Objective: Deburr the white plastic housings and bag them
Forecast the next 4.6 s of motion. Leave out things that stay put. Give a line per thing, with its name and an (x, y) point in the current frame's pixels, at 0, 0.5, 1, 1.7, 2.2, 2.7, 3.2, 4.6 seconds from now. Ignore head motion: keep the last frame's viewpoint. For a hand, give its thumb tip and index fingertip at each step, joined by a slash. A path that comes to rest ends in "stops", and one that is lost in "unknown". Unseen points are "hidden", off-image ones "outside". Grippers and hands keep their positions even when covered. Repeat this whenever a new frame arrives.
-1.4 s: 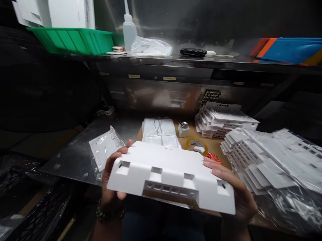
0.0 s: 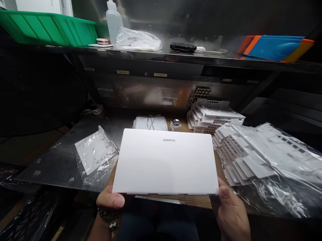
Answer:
white plastic housing: (166, 163) (165, 165) (163, 164) (162, 172) (158, 173) (164, 166) (163, 164) (132, 153)
small white wipe: (191, 145) (191, 145) (191, 145) (191, 145) (191, 145) (191, 145) (191, 145) (127, 189)
left hand: (117, 195)/(130, 160) (115, 200)/(128, 174) unknown
right hand: (219, 187)/(206, 172) (216, 189)/(203, 174) (210, 187)/(201, 171) (213, 188)/(203, 174) (207, 182)/(197, 169) (205, 174)/(207, 161) (204, 181)/(206, 177) (131, 192)/(122, 190)

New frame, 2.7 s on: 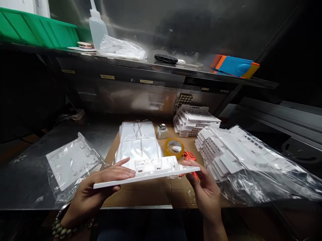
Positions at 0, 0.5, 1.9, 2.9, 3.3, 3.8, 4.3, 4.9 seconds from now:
white plastic housing: (148, 171) (147, 169) (115, 161) (116, 167) (118, 171) (119, 188) (126, 188) (136, 177)
small white wipe: (177, 149) (177, 149) (104, 202) (166, 170) (174, 160) (171, 147) (176, 144) (154, 157)
left hand: (119, 185)/(126, 179) (99, 162)/(121, 159) (98, 162)/(122, 145) (70, 171)/(80, 148) (77, 173)/(92, 153) (71, 200)/(57, 210) (92, 197)/(84, 197) (138, 189)/(133, 154)
right hand: (188, 175)/(189, 163) (187, 182)/(188, 178) (112, 202)/(102, 201) (173, 173)/(168, 168) (178, 166)/(175, 160) (176, 153)/(174, 144) (179, 149)/(178, 143) (159, 164)/(156, 156)

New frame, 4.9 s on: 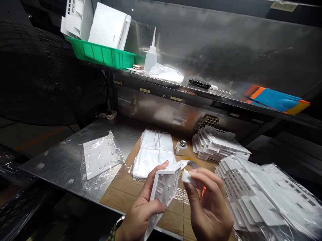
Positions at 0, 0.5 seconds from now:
small white wipe: (186, 176) (185, 170)

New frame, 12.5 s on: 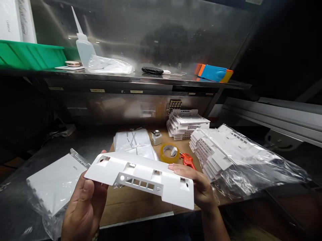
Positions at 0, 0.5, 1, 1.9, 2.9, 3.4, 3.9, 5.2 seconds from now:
white plastic housing: (141, 177) (142, 176) (158, 174) (151, 173) (149, 176) (140, 183) (152, 182) (135, 178)
left hand: (93, 172)/(100, 159) (92, 181)/(99, 170) (109, 192)/(113, 194) (106, 190)/(113, 189) (102, 177)/(117, 166) (113, 183)/(114, 181) (126, 193)/(128, 190) (109, 186)/(120, 173)
right hand: (184, 182)/(176, 174) (187, 180)/(179, 173) (191, 176)/(187, 165) unknown

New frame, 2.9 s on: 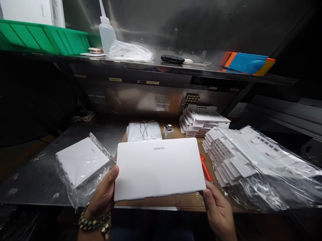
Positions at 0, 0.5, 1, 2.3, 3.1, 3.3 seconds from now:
white plastic housing: (160, 169) (151, 174) (163, 175) (145, 168) (126, 153) (125, 153)
small white wipe: (185, 148) (185, 148) (185, 148) (185, 147) (173, 127) (172, 128)
left hand: (116, 162)/(130, 154) (126, 170)/(127, 168) (139, 182)/(140, 179) (122, 172)/(132, 161) (101, 168)/(111, 160) (101, 166)/(111, 157)
right hand: (202, 191)/(196, 178) (198, 187)/(195, 171) (202, 181)/(199, 173) (186, 161)/(180, 151) (170, 128)/(172, 124) (169, 127)/(171, 126)

